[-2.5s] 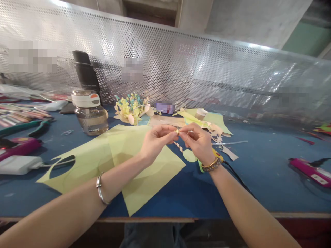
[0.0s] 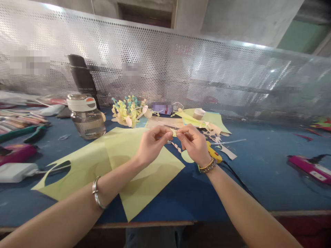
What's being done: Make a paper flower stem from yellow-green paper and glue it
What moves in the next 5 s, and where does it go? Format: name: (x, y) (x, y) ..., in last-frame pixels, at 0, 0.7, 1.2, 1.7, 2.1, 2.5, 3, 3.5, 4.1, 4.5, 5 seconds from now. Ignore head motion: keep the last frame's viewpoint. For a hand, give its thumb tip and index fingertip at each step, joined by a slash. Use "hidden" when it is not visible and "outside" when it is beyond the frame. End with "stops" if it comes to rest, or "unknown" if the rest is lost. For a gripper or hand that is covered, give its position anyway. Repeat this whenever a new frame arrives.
yellow-green paper strip: hidden hidden hidden hidden hidden hidden (168, 135) (166, 137) (165, 135) (178, 122) (166, 141)
left hand: (173, 133)/(171, 136) (175, 135)/(173, 132) (174, 135)/(172, 135) (174, 134)/(173, 134) (175, 136)/(172, 129) (173, 134)/(171, 124) (156, 122)/(154, 118) (151, 122)/(149, 116) (154, 125)/(153, 120) (167, 133)/(166, 123) (155, 124)/(158, 122)
right hand: (178, 134)/(179, 137) (179, 134)/(176, 132) (178, 134)/(178, 136) (179, 134)/(177, 135) (179, 134)/(175, 133) (180, 132)/(178, 133) (179, 134)/(179, 136) (171, 138)/(168, 136) (168, 132)/(166, 134) (186, 118)/(187, 119) (175, 124)/(173, 125)

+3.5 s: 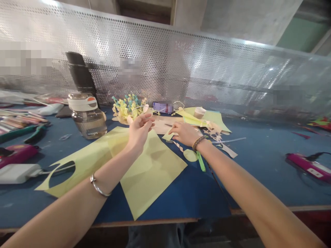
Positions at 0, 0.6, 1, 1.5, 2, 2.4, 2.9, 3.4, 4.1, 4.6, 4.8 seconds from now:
yellow-green paper strip: (168, 136) (166, 134) (181, 122) (169, 141) (169, 141) (169, 141) (169, 141) (169, 141) (169, 141) hidden hidden
flat pale pink paper strip: hidden hidden hidden hidden hidden (169, 130) (172, 129) (180, 143) (177, 141) (171, 146) (167, 147)
yellow hot glue gun: (218, 153) (218, 153) (218, 153) (218, 153) (218, 153) (218, 153) (218, 153) hidden hidden (209, 147) (211, 146)
left hand: (154, 121)/(152, 116) (157, 124)/(156, 119) (170, 133)/(169, 122) (157, 123)/(160, 121) (170, 142)/(173, 142) (166, 126)/(168, 131) (158, 121)/(161, 122) (170, 129)/(173, 131) (175, 131)/(175, 136) (175, 133)/(176, 134) (173, 131)/(175, 134)
right hand: (173, 137)/(169, 135) (170, 131)/(168, 133) (189, 118)/(189, 119) (176, 124)/(174, 124) unknown

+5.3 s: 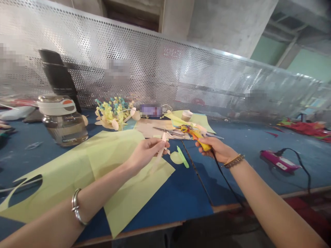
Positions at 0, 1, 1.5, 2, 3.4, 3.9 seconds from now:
flat pale pink paper strip: (159, 154) (154, 154) (154, 155) (152, 160) stops
yellow hot glue gun: (195, 136) (192, 133) (190, 135) stops
left hand: (166, 142)/(169, 146) (161, 138)/(161, 137) (159, 136)/(158, 137) stops
right hand: (198, 140)/(196, 140) (184, 142)/(182, 142) (181, 144)/(180, 150) (180, 145)/(181, 151) (179, 146)/(183, 152) (179, 146)/(184, 154)

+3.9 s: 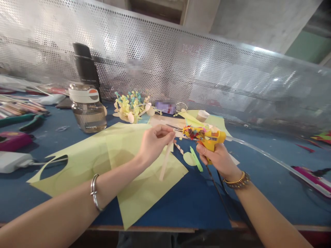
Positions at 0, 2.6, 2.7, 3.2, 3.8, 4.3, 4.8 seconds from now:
flat pale pink paper strip: (166, 158) (203, 141) (204, 141) (204, 141) (205, 146) stops
yellow-green paper sheet with oval cutout: (83, 157) (83, 157) (83, 157) (83, 157) (88, 147) (85, 151) (85, 151)
left hand: (176, 133)/(173, 134) (175, 139)/(180, 129) (171, 134)/(176, 123) (173, 139)/(174, 127) (167, 127)/(166, 119) (175, 147)/(185, 148) (170, 139)/(177, 140)
right hand: (196, 146)/(201, 155) (206, 123)/(204, 125) (207, 123)/(204, 125) (207, 123)/(204, 125) (203, 126)/(202, 128) (201, 129)/(200, 129) (199, 129)/(199, 129)

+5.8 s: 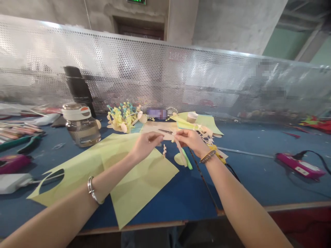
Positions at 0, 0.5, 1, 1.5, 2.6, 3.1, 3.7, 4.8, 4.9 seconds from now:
flat pale pink paper strip: (179, 147) (182, 138) (165, 130) (176, 129) hidden hidden hidden hidden hidden
left hand: (163, 137)/(164, 138) (144, 126)/(147, 125) (149, 155)/(155, 148) (165, 183)/(171, 162) (157, 145)/(154, 152) (163, 137)/(163, 136) (165, 139)/(163, 137) (166, 140)/(166, 141) (166, 141)/(166, 140)
right hand: (176, 136)/(176, 136) (177, 127)/(178, 126) (161, 126)/(162, 124) (172, 123)/(172, 122) (165, 130)/(163, 129) (173, 140)/(168, 136) (165, 142)/(164, 133) (168, 142)/(166, 138) (169, 142)/(166, 137)

